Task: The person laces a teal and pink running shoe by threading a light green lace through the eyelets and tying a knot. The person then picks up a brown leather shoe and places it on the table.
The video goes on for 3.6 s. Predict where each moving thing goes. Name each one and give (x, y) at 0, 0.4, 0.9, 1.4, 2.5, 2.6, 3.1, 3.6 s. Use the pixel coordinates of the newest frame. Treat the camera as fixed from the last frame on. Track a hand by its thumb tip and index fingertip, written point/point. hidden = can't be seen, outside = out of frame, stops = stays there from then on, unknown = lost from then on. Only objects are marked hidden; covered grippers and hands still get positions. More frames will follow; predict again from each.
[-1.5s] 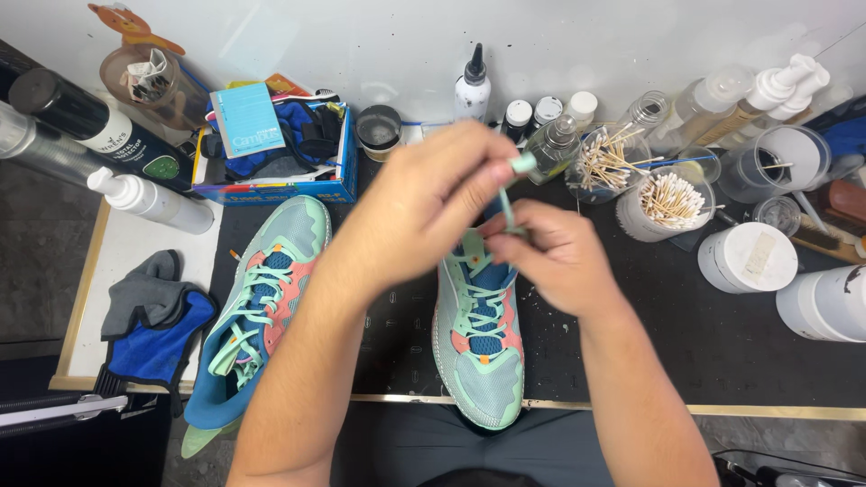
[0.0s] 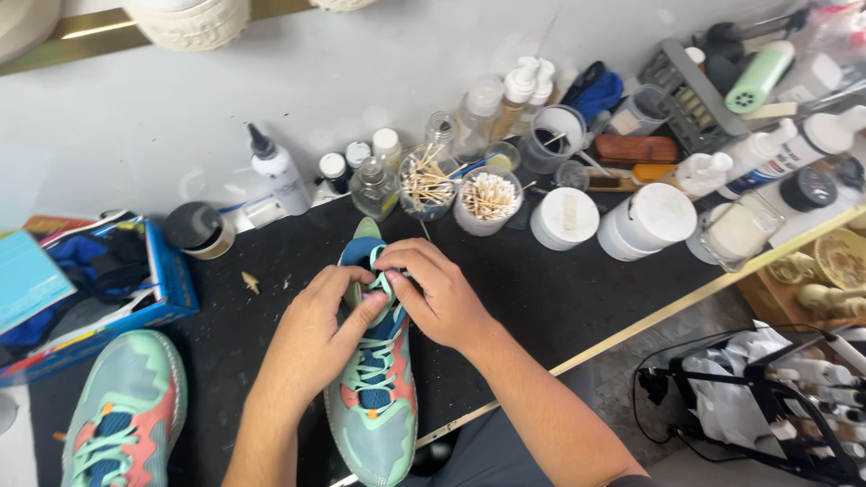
teal and pink running shoe: (372, 365) (367, 366) (364, 364) (378, 326) (352, 323) (350, 322) (346, 321) (401, 284)
teal and pink running shoe: (122, 419) (122, 419) (122, 419) (122, 419) (122, 419) (122, 419) (122, 419) outside
light green shoelace: (382, 284) (382, 277) (371, 295) (396, 275) (416, 287) (408, 267) (434, 237) (434, 237)
left hand: (375, 297)/(362, 282) (384, 310)/(366, 283) (355, 271)/(339, 280) (392, 418)/(316, 354) (306, 426)/(243, 341) (306, 425)/(243, 341) (294, 428)/(236, 353) outside
right hand: (388, 276)/(379, 263) (415, 281)/(408, 251) (392, 307)/(389, 272) (382, 284)/(375, 270) (394, 287)/(390, 275) (386, 269)/(381, 260) (381, 324)/(359, 309) (458, 298)/(451, 267)

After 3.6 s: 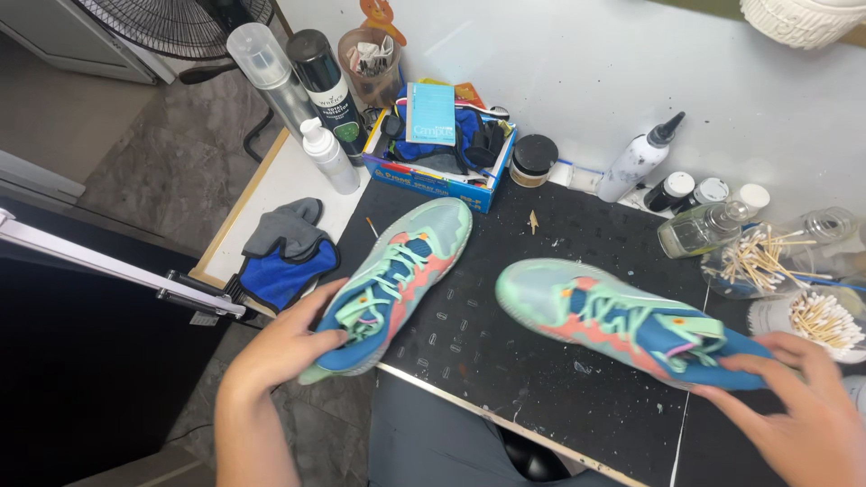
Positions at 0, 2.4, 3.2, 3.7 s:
teal and pink running shoe: (629, 327) (690, 319) stops
teal and pink running shoe: (392, 287) (587, 301) (511, 286) (511, 286)
brown leather loafer: hidden (579, 30) (326, 259) (313, 234)
brown leather loafer: hidden hidden (253, 281) (273, 282)
left hand: (352, 331)/(351, 276) outside (318, 328)/(304, 302) (359, 319)/(303, 312)
right hand: (713, 393)/(737, 363) (617, 391)/(664, 369) (341, 338)/(368, 261) (359, 292)/(356, 237)

